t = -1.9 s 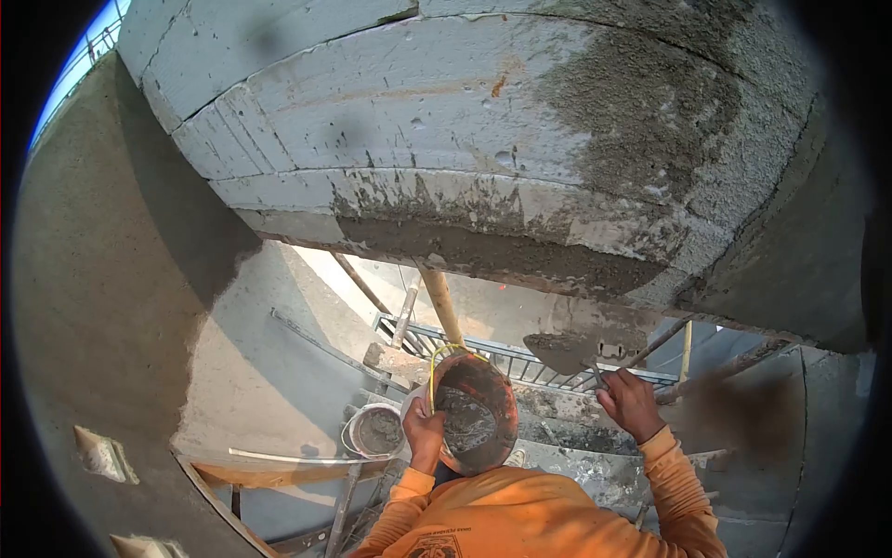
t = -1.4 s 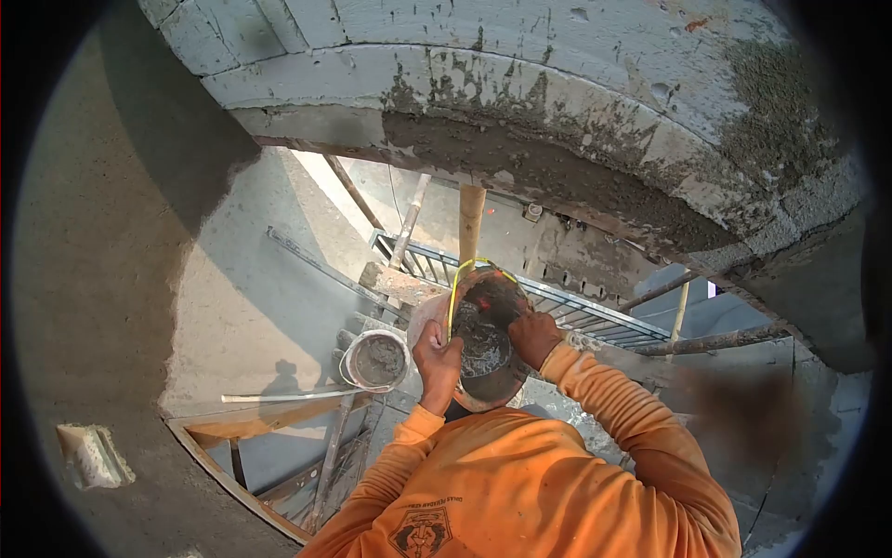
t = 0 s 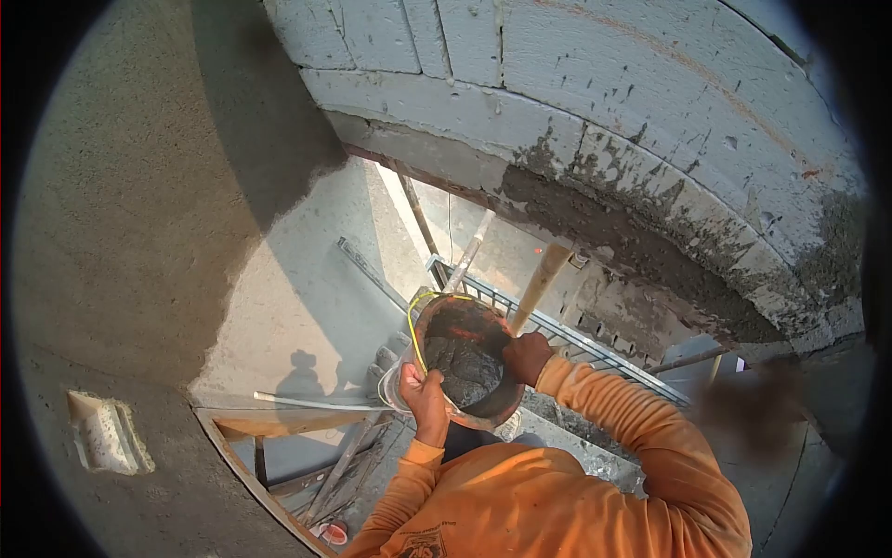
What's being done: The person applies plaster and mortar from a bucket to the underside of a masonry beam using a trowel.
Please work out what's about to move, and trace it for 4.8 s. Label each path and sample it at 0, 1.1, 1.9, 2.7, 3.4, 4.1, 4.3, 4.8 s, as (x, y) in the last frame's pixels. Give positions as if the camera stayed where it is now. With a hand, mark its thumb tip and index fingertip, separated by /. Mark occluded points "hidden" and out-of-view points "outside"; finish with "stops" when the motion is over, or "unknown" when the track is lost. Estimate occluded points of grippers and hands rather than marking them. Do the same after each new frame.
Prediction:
red mortar bucket with yellow handle: (467, 360) (425, 335) (355, 323) (399, 289) (390, 319) (424, 312) (433, 313) (362, 314)
pointed steel trowel with wooden handle: (488, 339) (455, 341) (403, 321) (449, 281) (449, 346) (478, 299) (460, 324) (395, 321)
left hand: (440, 377)/(426, 380) (404, 342)/(390, 345) (335, 339)/(320, 340) (378, 296)/(364, 296) (362, 328)/(346, 327) (396, 313)/(378, 310) (409, 313)/(395, 311) (331, 325)/(314, 326)
right hand: (515, 363)/(521, 365) (481, 353)/(493, 350) (446, 298)/(449, 316) (465, 307)/(468, 307) (497, 327)/(498, 349) (500, 321)/(504, 318) (483, 341)/(493, 339) (428, 326)/(434, 321)

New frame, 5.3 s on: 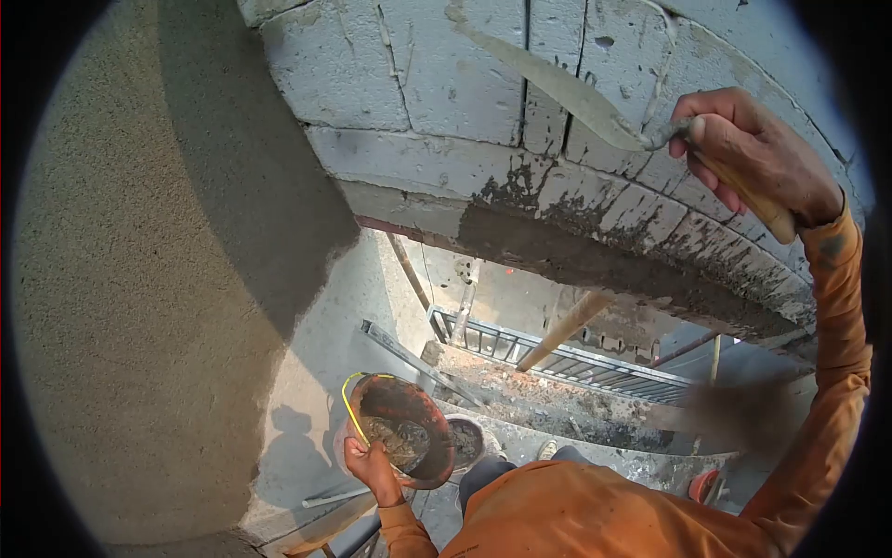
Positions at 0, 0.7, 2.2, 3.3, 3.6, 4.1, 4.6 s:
red mortar bucket with yellow handle: (400, 432) (475, 394) (450, 385) (380, 448) (405, 421) (445, 387) (391, 432)
pointed steel trowel with wooden handle: (606, 119) (502, 398) (474, 352) (414, 196) (418, 262) (473, 394) (429, 423)
left hand: (378, 445)/(364, 452) (445, 405)/(430, 411) (423, 395)/(409, 404) (361, 463)/(348, 471) (380, 437)/(366, 445) (417, 398)/(403, 408) (367, 456)/(352, 463)
right hand: (691, 123)/(688, 162) (536, 407)/(539, 400) (495, 373)/(506, 366) (465, 190)/(476, 221) (486, 259)/(511, 262) (503, 399)/(510, 392) (468, 402)/(478, 401)

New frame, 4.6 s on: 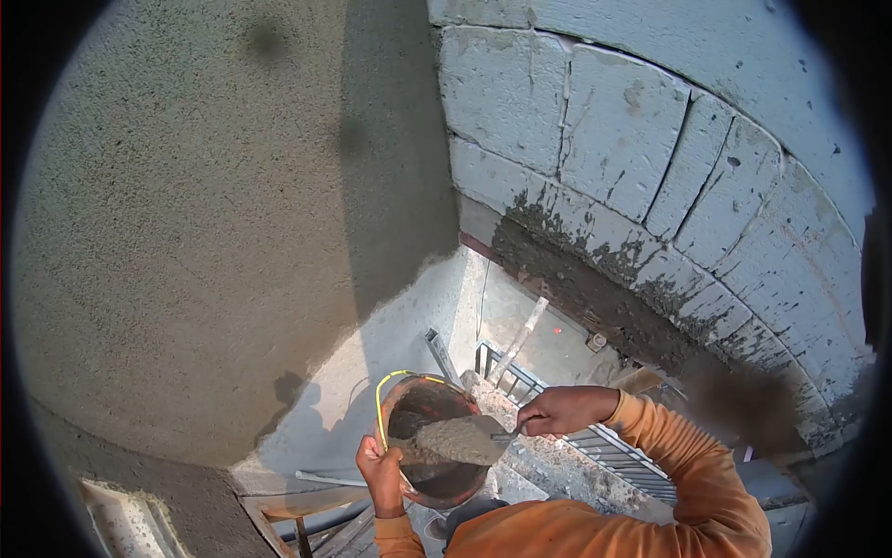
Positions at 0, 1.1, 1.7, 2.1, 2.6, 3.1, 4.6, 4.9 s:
red mortar bucket with yellow handle: (433, 438) (483, 416) (416, 458) (413, 463) (434, 457) (437, 470) (623, 471) (646, 484)
pointed steel trowel with wooden handle: (479, 439) (499, 408) (457, 453) (468, 134) (499, 323) (508, 296) (587, 476) (598, 450)
left hand: (401, 452)/(384, 454) (453, 416)/(438, 422) (386, 462)/(369, 464) (383, 469)/(367, 472) (404, 465)/(388, 464) (406, 475)/(396, 475) (596, 478)/(603, 444) (626, 494)/(639, 453)
right hand: (524, 431)/(530, 433) (525, 419)/(526, 416) (503, 437)/(506, 447) (536, 152)/(541, 186) (516, 340)/(521, 344) (528, 318)/(527, 324) (603, 493)/(600, 493) (609, 457)/(608, 452)

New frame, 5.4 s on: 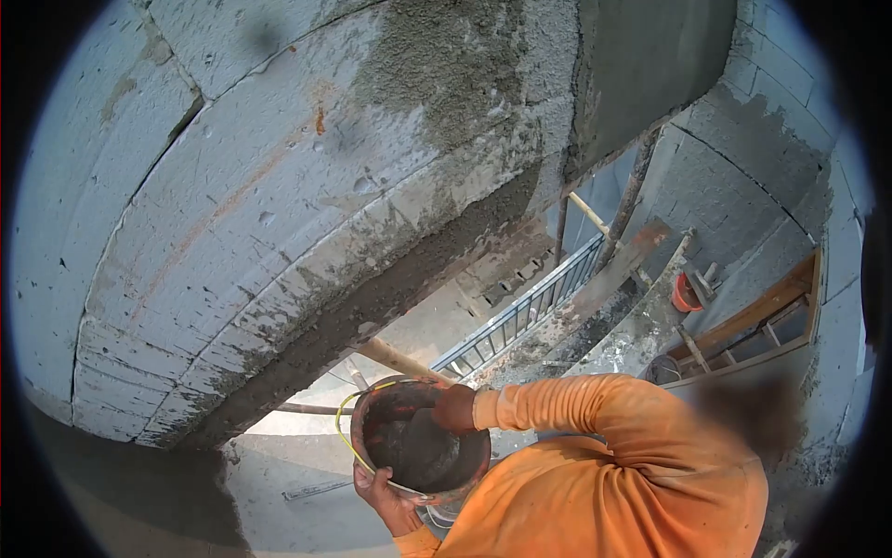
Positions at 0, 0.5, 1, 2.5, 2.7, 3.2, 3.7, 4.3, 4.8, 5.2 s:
red mortar bucket with yellow handle: (418, 438) (444, 419) (433, 426) (353, 480) (366, 478) (402, 453) (401, 443) (366, 455) (357, 471) (370, 466)
pointed steel trowel with wooden handle: (429, 441) (460, 438) (457, 417) (209, 428) (357, 445) (433, 461) (417, 438) hidden (290, 411) (405, 434)
left hand: (390, 474)/(368, 444) (425, 446)/(404, 417) (402, 454)/(386, 424) (292, 430)/(273, 399) (343, 495)/(328, 470) (383, 467)/(372, 440) (372, 459)/(361, 435) (331, 438)/(321, 413) (306, 431)/(295, 410) (351, 479)/(336, 452)
right hand: (451, 423)/(454, 416) (482, 432)/(493, 429) (487, 418)/(497, 425) (270, 460)/(251, 437) (399, 472)/(395, 459) (449, 461)/(460, 454) (450, 447)/(447, 457) (863, 266)/(855, 190) (321, 448)/(310, 423) (439, 447)/(440, 437)

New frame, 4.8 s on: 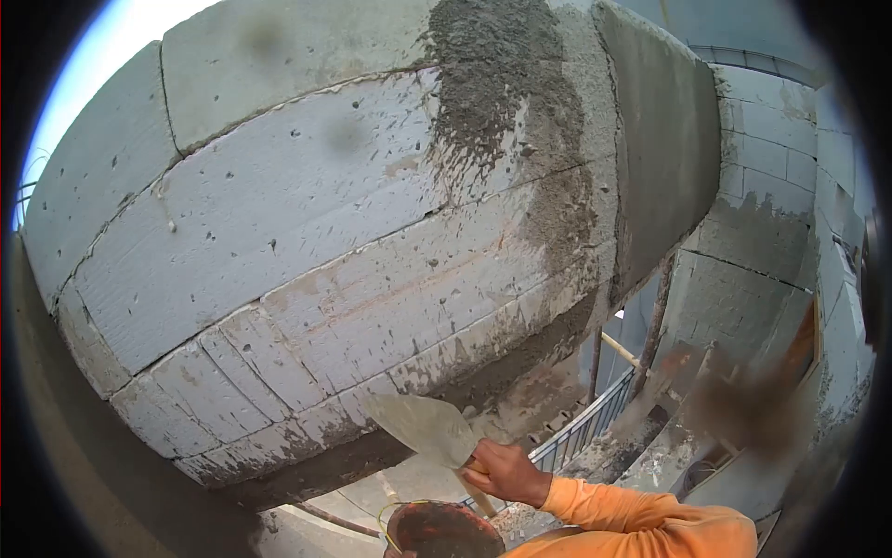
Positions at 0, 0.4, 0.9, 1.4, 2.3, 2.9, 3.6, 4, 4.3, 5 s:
red mortar bucket with yellow handle: (443, 534) (457, 530) (486, 513) (469, 523) (444, 533) (492, 511) (480, 516) (461, 527) (448, 530) (478, 520)
pointed steel trowel with wooden handle: (442, 435) (484, 510) (496, 533) (549, 441) (500, 476) (499, 535) (526, 484) (716, 326) (770, 328) (497, 514)
left hand: (399, 494)/(389, 476) (436, 542)/(421, 519) (457, 526)/(449, 505) (439, 526)/(431, 508) (415, 547)/(403, 527) (471, 521)/(465, 499) (448, 526)/(442, 509) (429, 531)/(419, 512) (420, 539)/(406, 518) (454, 528)/(447, 509)
right hand: (461, 469)/(462, 442) (519, 517)/(518, 511) (526, 530)/(529, 540) (576, 471)/(559, 477) (521, 497)/(523, 485) (518, 533)/(527, 533) (555, 500)/(545, 509) (702, 367)/(692, 349) (695, 317)/(719, 308) (514, 520)/(524, 520)

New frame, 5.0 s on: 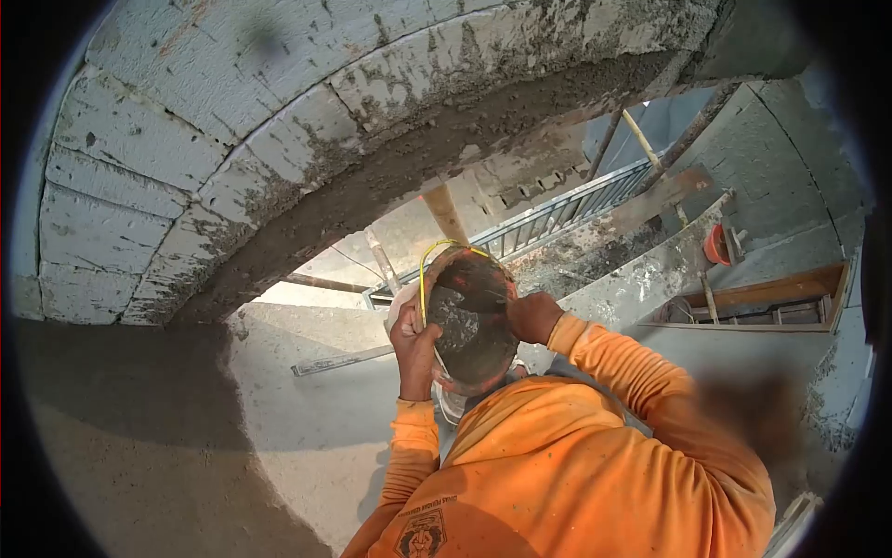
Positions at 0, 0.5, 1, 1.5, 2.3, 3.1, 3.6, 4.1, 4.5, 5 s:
red mortar bucket with yellow handle: (467, 319) (488, 312) (452, 318) (421, 329) (485, 317) (478, 311) (439, 325) (446, 320) (477, 318) (489, 302)
pointed steel trowel with wooden handle: (489, 306) (490, 335) (659, 223) (817, 276) (489, 314) (575, 269) (825, 300) (525, 258) (515, 293) (482, 292)
left hand: (436, 329)/(428, 299) (447, 329)/(440, 295) (407, 330)/(402, 311) (383, 345)/(368, 313) (460, 328)/(451, 294) (433, 321)/(426, 299) (394, 341)/(382, 314) (402, 341)/(394, 317) (447, 330)/(438, 300) (462, 317)/(453, 286)
right hand: (510, 320)/(520, 319) (526, 345)/(521, 358) (670, 282)/(647, 269) (768, 203)/(787, 223) (512, 327)/(522, 324) (598, 312)/(583, 313) (790, 267)/(794, 264) (543, 312)/(547, 290) (554, 316)/(560, 308) (507, 312)/(509, 300)

